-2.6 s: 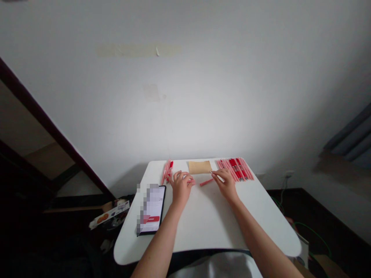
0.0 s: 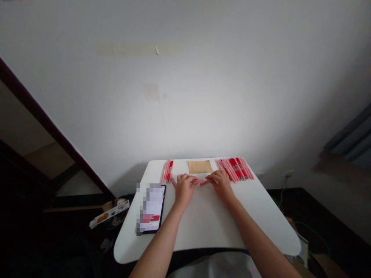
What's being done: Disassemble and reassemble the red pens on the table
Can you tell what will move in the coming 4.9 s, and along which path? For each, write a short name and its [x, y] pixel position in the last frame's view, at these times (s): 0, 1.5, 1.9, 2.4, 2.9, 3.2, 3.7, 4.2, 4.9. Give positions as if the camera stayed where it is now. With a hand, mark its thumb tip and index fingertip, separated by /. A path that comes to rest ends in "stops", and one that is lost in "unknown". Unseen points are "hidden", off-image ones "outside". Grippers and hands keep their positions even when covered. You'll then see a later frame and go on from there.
red pen: [202, 182] [204, 182] [204, 182] [205, 175] [204, 175] [203, 176] [201, 178] stops
left hand: [199, 181]/[197, 181] [195, 179]/[194, 178] [194, 178]/[193, 177] [192, 177]/[191, 177] [192, 178]/[192, 177] [194, 179]/[194, 178] [196, 179]/[195, 179] stops
right hand: [209, 178]/[206, 178] [209, 180]/[206, 178] [208, 181]/[206, 180] [214, 174]/[211, 174] [216, 174]/[213, 172] [213, 176]/[209, 174] [210, 177]/[207, 176] stops

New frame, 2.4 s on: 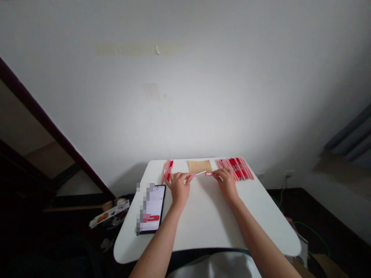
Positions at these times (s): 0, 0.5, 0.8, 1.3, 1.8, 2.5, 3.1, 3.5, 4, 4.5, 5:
right hand: [214, 174]/[211, 173] [216, 174]/[213, 172] [212, 175]/[209, 174] [209, 177]/[206, 176] stops

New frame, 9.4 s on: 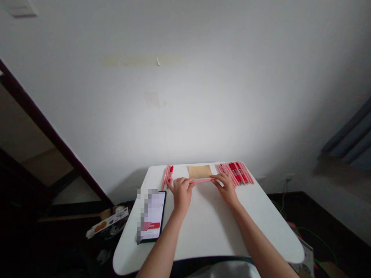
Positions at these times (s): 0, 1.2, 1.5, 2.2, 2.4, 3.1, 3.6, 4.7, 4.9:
red pen: [203, 180] [206, 182] [210, 182] [223, 184] [223, 183] [224, 183] [223, 183] [221, 178] [215, 177]
brown paper piece: [200, 171] [200, 171] [200, 171] [200, 171] [200, 171] [200, 171] [200, 171] [200, 178] [201, 179]
left hand: [194, 184]/[194, 180] [199, 188]/[199, 186] [200, 189]/[199, 186] [205, 195]/[201, 182] [204, 195]/[200, 181] [204, 195]/[199, 182] [204, 194]/[198, 181] [197, 190]/[199, 186] [196, 189]/[199, 186]
right hand: [213, 180]/[210, 177] [219, 175]/[217, 175] [224, 173]/[222, 172] [233, 170]/[229, 180] [233, 171]/[230, 179] [235, 170]/[229, 178] [235, 171]/[229, 177] [225, 172]/[224, 174] [220, 175]/[220, 179]

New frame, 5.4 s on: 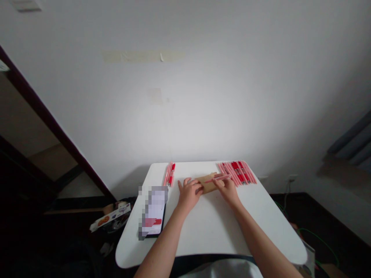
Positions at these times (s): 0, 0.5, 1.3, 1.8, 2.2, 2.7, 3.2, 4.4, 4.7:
red pen: [217, 178] [217, 180] [218, 179] [218, 179] [219, 178] [220, 178] [222, 177] [228, 180] [227, 180]
right hand: [213, 179]/[213, 179] [210, 182]/[209, 181] [210, 182]/[210, 185] [210, 182]/[212, 186] [211, 182]/[212, 185] [213, 182]/[214, 185] [214, 178]/[213, 180] [239, 170]/[232, 183] [238, 169]/[226, 180]

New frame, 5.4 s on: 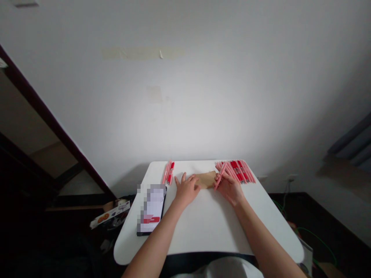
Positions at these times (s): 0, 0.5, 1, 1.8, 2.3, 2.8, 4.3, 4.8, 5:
red pen: [220, 176] [218, 173] [211, 175] [238, 173] [238, 173] hidden hidden hidden hidden
brown paper piece: [205, 180] [200, 169] stops
left hand: [199, 187]/[199, 180] [193, 175]/[194, 169] [193, 174]/[193, 167] [204, 184]/[205, 176] [204, 184]/[205, 177] [203, 184]/[204, 178] [181, 177]/[179, 171] [176, 175]/[176, 168] [176, 174]/[177, 169]
right hand: [222, 173]/[217, 168] [219, 174]/[217, 168] [212, 178]/[211, 175] [237, 171]/[234, 167] [235, 174]/[233, 169] [235, 173]/[235, 169] [206, 183]/[202, 183] stops

